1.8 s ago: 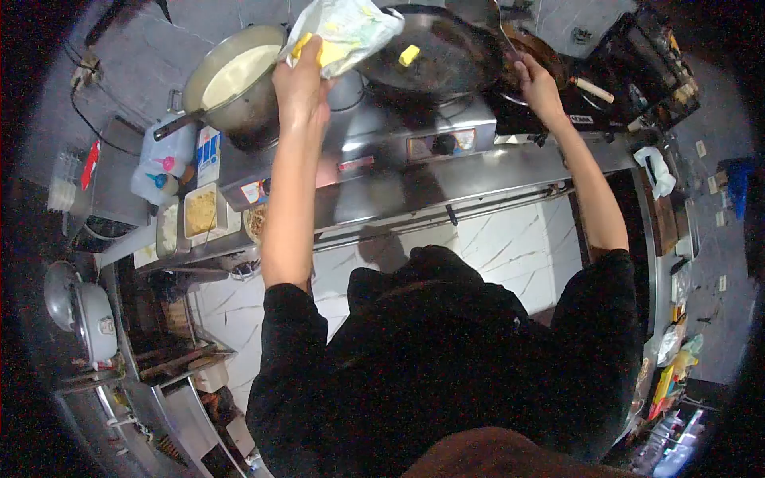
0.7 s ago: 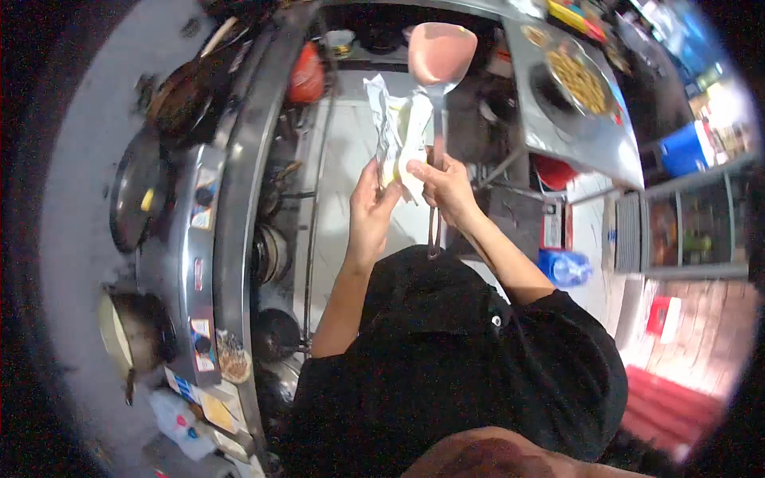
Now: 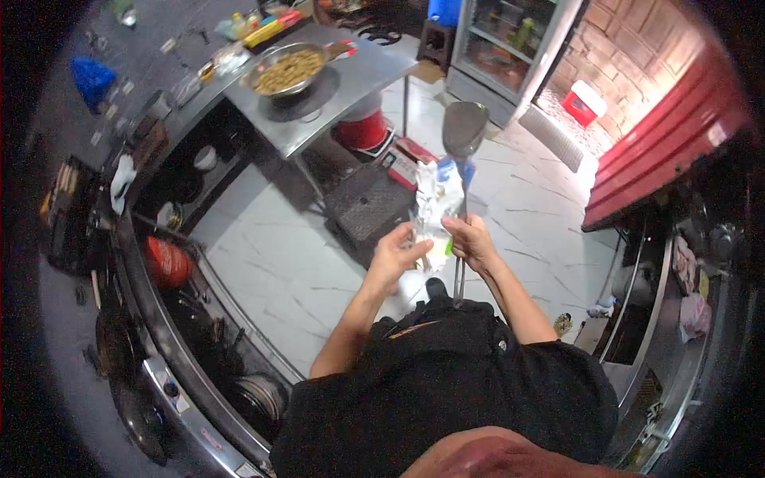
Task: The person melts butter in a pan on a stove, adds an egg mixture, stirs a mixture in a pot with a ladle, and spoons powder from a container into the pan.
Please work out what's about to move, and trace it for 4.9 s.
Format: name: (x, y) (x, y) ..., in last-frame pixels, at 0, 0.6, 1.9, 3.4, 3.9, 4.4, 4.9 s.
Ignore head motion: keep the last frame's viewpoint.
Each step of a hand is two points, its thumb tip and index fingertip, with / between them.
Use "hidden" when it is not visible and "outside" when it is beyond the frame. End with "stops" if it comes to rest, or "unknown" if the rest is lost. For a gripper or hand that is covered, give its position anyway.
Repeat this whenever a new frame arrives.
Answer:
butter in white foil wrapper: (436, 215) (582, 187) (500, 13) outside outside hidden hidden
long metal spatula: (463, 161) (597, 171) (511, 7) outside outside outside hidden
glass refrigerator door: (508, 38) (508, 38) (508, 38) outside outside outside outside
left hand: (431, 243)/(428, 228) (581, 186)/(582, 186) (503, 15)/(497, 9) outside outside outside outside
right hand: (446, 225)/(447, 220) (590, 200)/(589, 188) (505, 16)/(505, 15) outside outside outside outside

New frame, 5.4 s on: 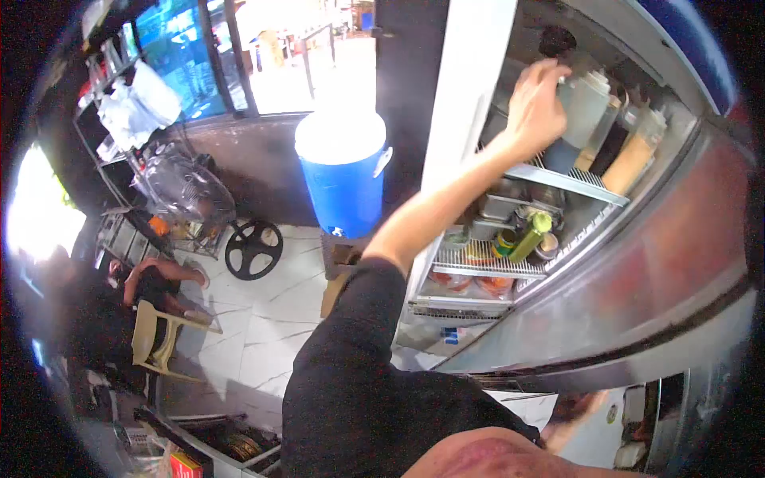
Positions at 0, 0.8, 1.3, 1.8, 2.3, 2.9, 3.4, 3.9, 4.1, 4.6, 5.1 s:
glass refrigerator door: (633, 281) (563, 240) (576, 283) hidden hidden hidden hidden hidden hidden hidden hidden
left hand: (550, 100)/(562, 75) (360, 375)/(341, 366) (499, 437)/(487, 440) outside outside unknown
right hand: (599, 372)/(607, 361) (478, 306)/(475, 296) (525, 398)/(508, 402) outside unknown

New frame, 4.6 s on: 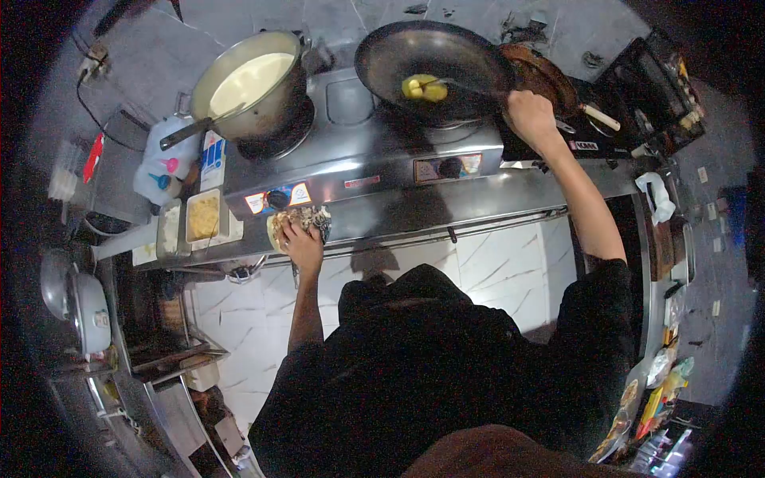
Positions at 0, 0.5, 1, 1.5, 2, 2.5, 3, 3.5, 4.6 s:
left hand: (311, 226)/(294, 219) (310, 225)/(294, 216) (440, 197)/(438, 186) (458, 169)/(448, 178) (465, 180)/(453, 186) (464, 179)/(452, 185) (460, 173)/(452, 180) (461, 175)/(453, 180) (398, 227)/(387, 222)
right hand: (514, 104)/(516, 105) (516, 101)/(519, 102) (543, 228)/(546, 210) (516, 372)/(519, 362) (499, 369)/(502, 362) (497, 372)/(499, 364) (495, 372)/(498, 366) (494, 372)/(498, 365) (518, 373)/(520, 366)

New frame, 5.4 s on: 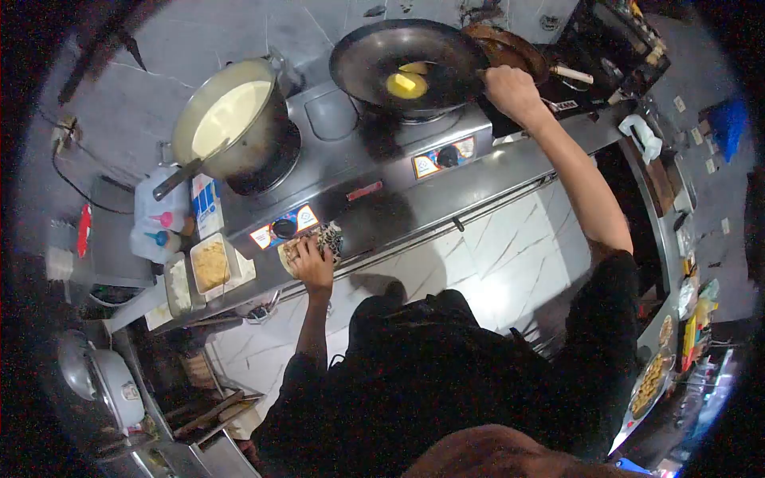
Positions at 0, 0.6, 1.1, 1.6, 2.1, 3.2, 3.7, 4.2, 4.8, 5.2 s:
yellow pat of butter: (405, 82) (429, 100) (400, 72) (441, 89) (399, 72) (392, 70) (410, 89) (445, 101) (415, 78) (413, 103)
right hand: (492, 83)/(494, 82) (511, 93)/(513, 94) (459, 69)/(460, 70) (493, 79)/(493, 77) (490, 77)/(495, 73) (475, 76)/(476, 74) (498, 73)/(500, 73) (517, 76)/(522, 71) (480, 64)/(482, 65) (472, 86)/(477, 82)

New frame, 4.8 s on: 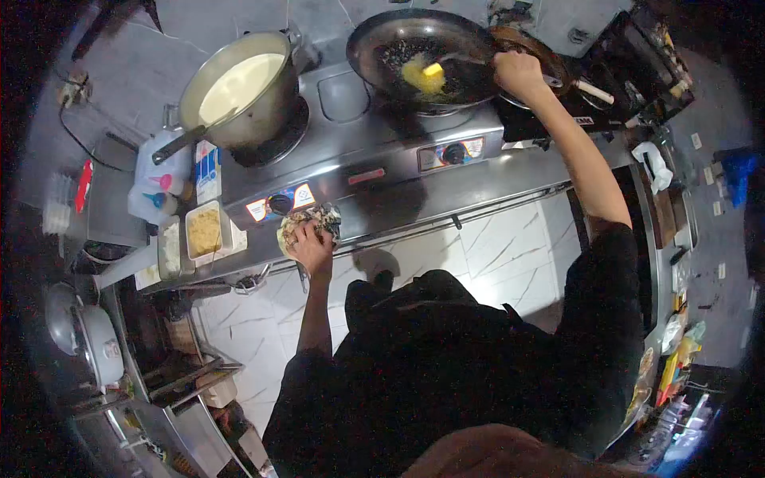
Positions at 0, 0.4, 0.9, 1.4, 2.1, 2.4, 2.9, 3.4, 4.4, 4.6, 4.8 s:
yellow pat of butter: (432, 71) (425, 97) (420, 64) (405, 60) (397, 53) (425, 74) (421, 72) (417, 65) stops
black knob of dark stove: hidden hidden hidden hidden hidden hidden (512, 135) (512, 135) (535, 140) stops
small plate of chopped ingredients: (308, 229) (308, 229) (308, 229) (308, 229) (308, 229) (311, 229) (335, 217) stops
left hand: (322, 231)/(313, 223) (324, 231)/(314, 222) (324, 231)/(315, 223) (324, 231)/(314, 223) (322, 230)/(313, 222) (324, 230)/(318, 221) (351, 223)/(346, 209) (383, 246)/(382, 235) (425, 330)/(419, 323) (428, 321)/(421, 313) (433, 314)/(428, 308)
right hand: (500, 66)/(502, 67) (489, 87)/(494, 84) (461, 63)/(463, 63) (488, 88)/(494, 82) (484, 94)/(491, 87) (519, 94)/(528, 89) (514, 106)/(513, 106) (484, 211)/(485, 198) (548, 149)/(548, 149) stops

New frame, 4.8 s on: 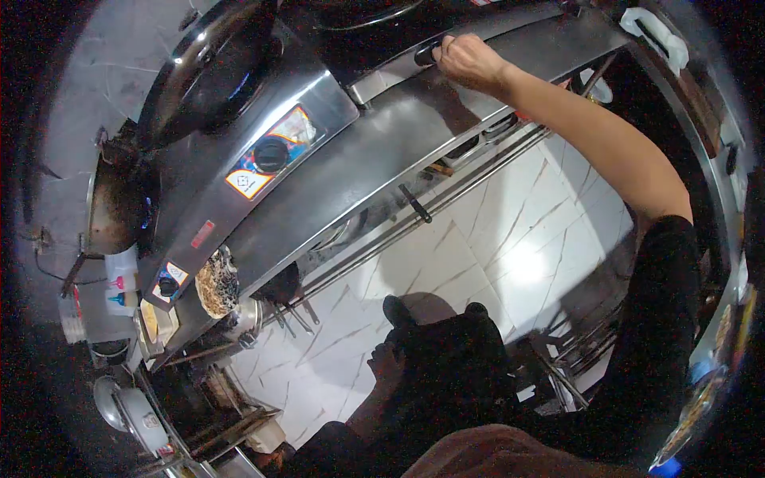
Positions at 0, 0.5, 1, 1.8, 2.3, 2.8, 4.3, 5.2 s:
yellow pat of butter: (201, 78) (201, 78) (201, 78) (188, 87) (229, 69) (214, 76) (167, 108) (191, 79)
left hand: (401, 353)/(392, 345) (404, 354)/(393, 343) (335, 355)/(326, 346) (308, 366)/(310, 365) (327, 363)/(329, 365) (330, 370)/(332, 373) (326, 365)/(326, 364) (326, 363)/(327, 361)
right hand: (444, 62)/(447, 58) (452, 118)/(448, 93) unknown

